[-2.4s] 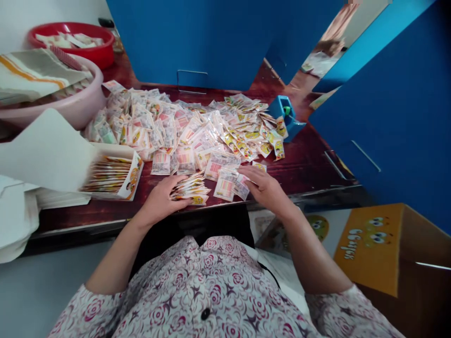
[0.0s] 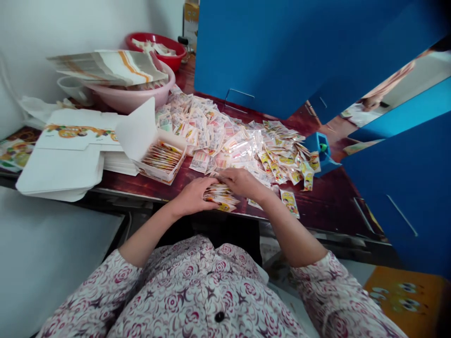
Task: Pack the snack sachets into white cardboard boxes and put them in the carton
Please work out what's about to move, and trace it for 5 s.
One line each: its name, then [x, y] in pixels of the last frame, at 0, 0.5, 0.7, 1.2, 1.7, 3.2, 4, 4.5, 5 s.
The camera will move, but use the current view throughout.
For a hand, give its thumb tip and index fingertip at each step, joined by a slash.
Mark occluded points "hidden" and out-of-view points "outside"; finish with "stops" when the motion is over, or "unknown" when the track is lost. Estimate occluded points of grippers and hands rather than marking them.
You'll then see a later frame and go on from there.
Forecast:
stack of snack sachets: [221, 195] [218, 195] [222, 192] [222, 193] [221, 194] [213, 193] [205, 156] [157, 150] [156, 157]
small snack sachet: hidden [262, 197] [262, 197] [261, 199] [254, 162] hidden hidden hidden hidden
left hand: [216, 205]/[221, 185] [216, 205]/[223, 178] [216, 204]/[222, 184] [214, 204]/[220, 182] [215, 204]/[220, 183] [211, 207]/[215, 175] [128, 151]/[93, 125] [136, 149]/[144, 145] [141, 149]/[144, 142]
right hand: [219, 177]/[213, 181] [218, 181]/[211, 183] [248, 181]/[242, 176] [258, 190]/[257, 186] [257, 158]/[257, 160] [217, 208]/[211, 182] [198, 165]/[195, 146] [160, 162]/[157, 139] [153, 163]/[146, 147]

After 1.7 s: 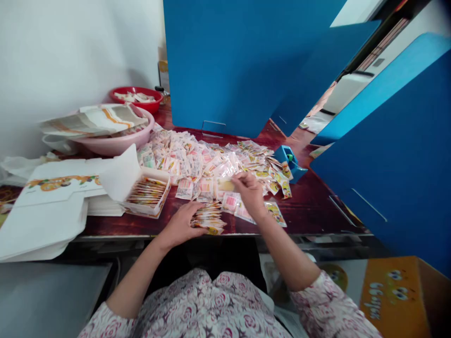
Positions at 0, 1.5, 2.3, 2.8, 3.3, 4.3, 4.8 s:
white cardboard box with orange cartoon lid: [148, 192] [148, 192] [148, 193] [152, 195] [152, 198] [178, 201] [178, 204]
stack of snack sachets: [209, 218] [201, 218] [185, 187] [143, 186] [142, 193] hidden hidden
left hand: [205, 229]/[206, 207] [201, 234]/[201, 200] [113, 194]/[80, 177] [121, 190]/[129, 184] [126, 189]/[129, 181] [143, 183]/[155, 179] unknown
right hand: [233, 179]/[234, 180] [207, 233]/[198, 207] [178, 196]/[176, 179] [147, 197]/[142, 176] [139, 200]/[131, 185] [191, 182]/[186, 181] [176, 189]/[176, 182]

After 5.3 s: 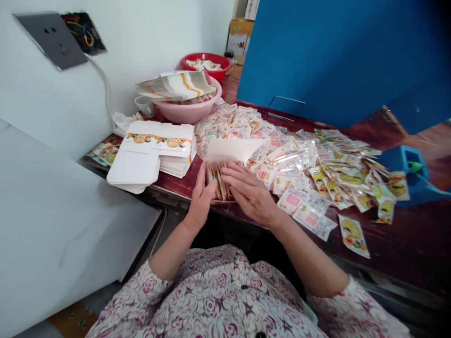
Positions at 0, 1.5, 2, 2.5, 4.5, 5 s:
white cardboard box with orange cartoon lid: [224, 180] [211, 174] [212, 167] [216, 169] [222, 179] [237, 172]
right hand: [233, 188]/[218, 179] [235, 177]/[226, 166] [217, 183]/[208, 180] [218, 187]/[212, 179] [232, 175]/[222, 170] [216, 180]/[204, 175]

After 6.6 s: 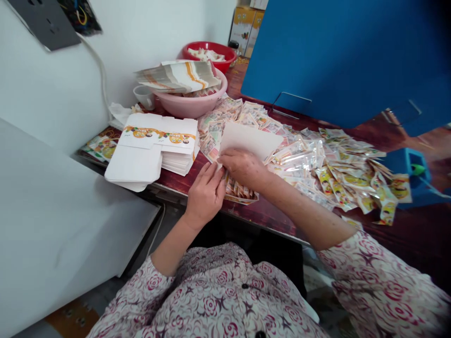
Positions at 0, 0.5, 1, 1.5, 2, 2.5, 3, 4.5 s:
white cardboard box with orange cartoon lid: [240, 177] [238, 178] [233, 181] [238, 185] [240, 188] [242, 178] [241, 174] [245, 176]
left hand: [222, 180]/[225, 169] [219, 172]/[221, 169] [219, 169]/[222, 160] [224, 190]/[234, 182] [232, 201]/[245, 189] [244, 195]/[251, 182] [250, 193]/[248, 173] [231, 189]/[235, 187]
right hand: [225, 163]/[220, 166] [279, 168]/[281, 156] [248, 168]/[247, 164] [250, 173]/[243, 174] [258, 204]/[249, 185] [264, 189]/[252, 183] [251, 192]/[242, 175] [268, 182]/[266, 185]

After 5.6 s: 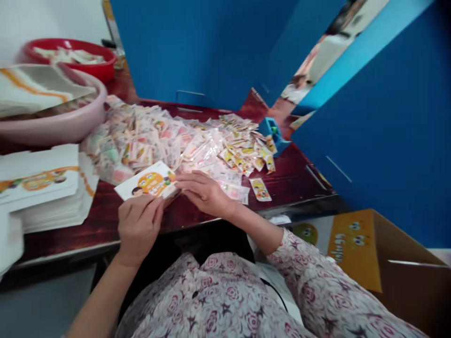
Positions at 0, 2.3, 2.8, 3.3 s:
white cardboard box with orange cartoon lid: [149, 186] [155, 183] [158, 182] [152, 183]
left hand: [161, 203]/[165, 197] [165, 198]/[165, 196] [168, 195]/[169, 193] [162, 202]/[165, 188]
right hand: [186, 188]/[174, 188] [285, 141]/[285, 143] [246, 142]/[247, 148] [167, 191]/[164, 175]

